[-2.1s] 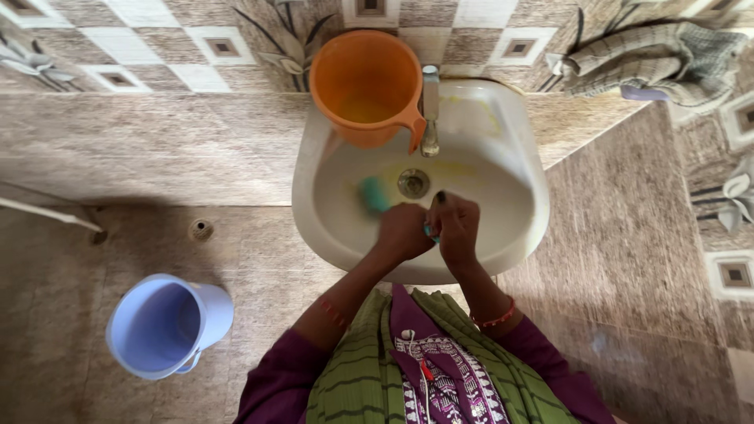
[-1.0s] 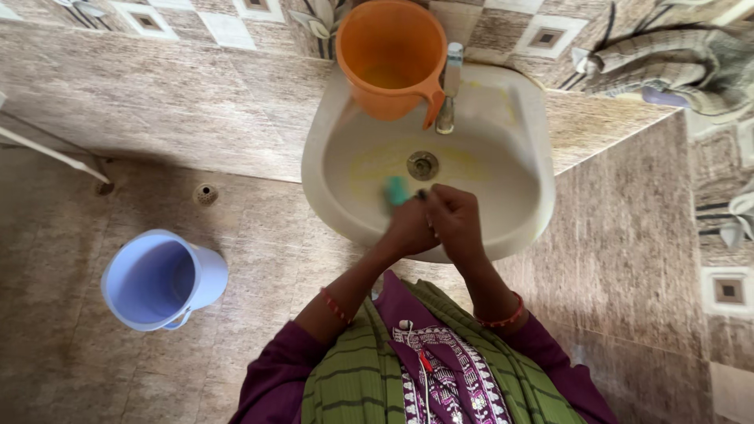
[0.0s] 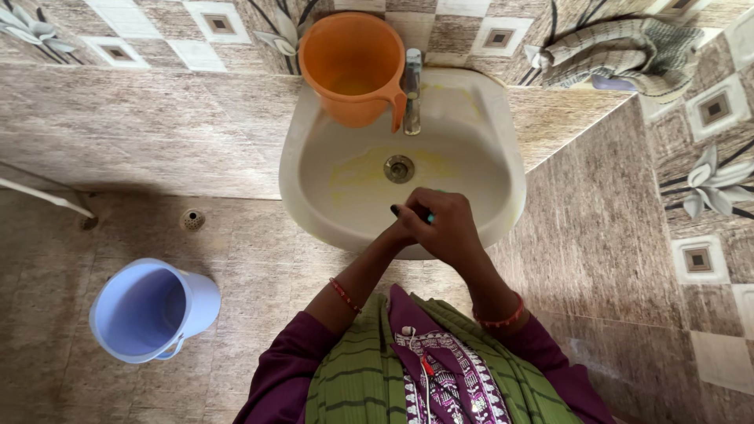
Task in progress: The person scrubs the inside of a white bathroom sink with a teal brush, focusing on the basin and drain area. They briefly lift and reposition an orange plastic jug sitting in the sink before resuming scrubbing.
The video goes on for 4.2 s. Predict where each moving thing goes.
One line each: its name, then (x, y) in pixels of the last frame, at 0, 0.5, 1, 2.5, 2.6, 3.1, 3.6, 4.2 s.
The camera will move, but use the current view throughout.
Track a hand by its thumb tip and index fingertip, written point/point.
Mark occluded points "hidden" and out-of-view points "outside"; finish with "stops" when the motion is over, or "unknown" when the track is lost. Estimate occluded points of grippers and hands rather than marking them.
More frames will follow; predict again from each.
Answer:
teal scrub brush: (430, 219) (362, 193) (367, 195) (459, 174) (443, 178) (403, 199) (348, 203) (429, 196)
left hand: (441, 225)/(437, 215) (418, 222)/(410, 217) (423, 218)/(414, 218) (489, 215)/(490, 208) (471, 217)/(470, 212) (432, 238)/(424, 235) (405, 234)/(396, 229) (449, 234)/(442, 228)
right hand: (399, 209)/(410, 213) (405, 202)/(404, 222) (406, 204)/(407, 222) (467, 193)/(465, 202) (449, 198)/(447, 208) (396, 212)/(411, 232) (386, 221)/(384, 236) (410, 217)/(424, 230)

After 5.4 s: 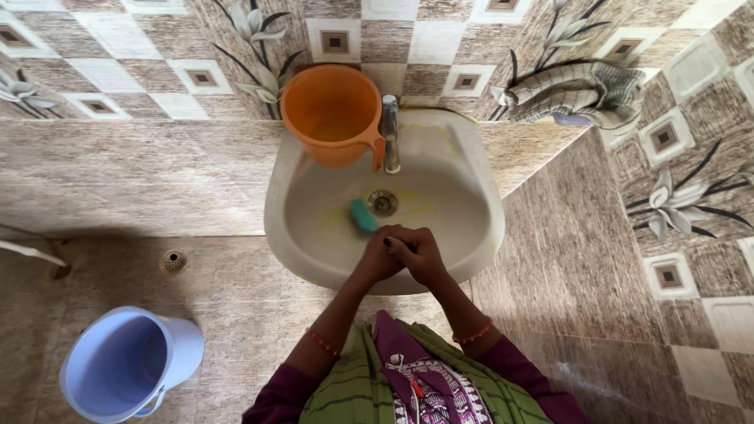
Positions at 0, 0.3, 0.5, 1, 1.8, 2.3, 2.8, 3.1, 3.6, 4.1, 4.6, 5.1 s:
teal scrub brush: (365, 218) (442, 211) (383, 209) (432, 225) (409, 224) (328, 223) (409, 203) (389, 213) (368, 240) (349, 204) (379, 225) (405, 221)
left hand: (413, 251)/(408, 247) (452, 254)/(453, 245) (433, 241)/(427, 240) (448, 266)/(440, 261) (436, 264)/(428, 260) (403, 244)/(386, 252) (450, 237)/(443, 235) (429, 241)/(424, 239) (416, 264)/(406, 267) (401, 240)/(394, 234) (419, 249)/(410, 250) (430, 255)/(428, 245)
right hand: (392, 240)/(396, 252) (426, 237)/(432, 242) (413, 228)/(417, 240) (413, 245)/(432, 260) (405, 246)/(412, 261) (413, 223)/(418, 249) (439, 213)/(442, 231) (410, 226)/(412, 237) (391, 248)/(401, 267) (391, 228)/(392, 244) (395, 234)/(406, 249) (395, 241)/(411, 250)

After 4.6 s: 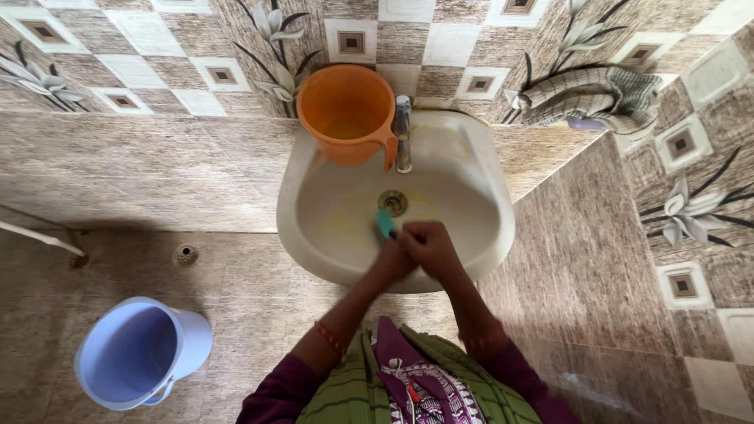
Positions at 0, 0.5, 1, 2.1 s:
teal scrub brush: (385, 224) (411, 220) (409, 229) (391, 199)
left hand: (424, 249)/(415, 250) (435, 255)/(433, 245) (440, 264)/(433, 252) (428, 244)/(428, 237)
right hand: (400, 232)/(411, 248) (401, 239)/(416, 248) (409, 239)/(418, 239) (390, 220)/(400, 211)

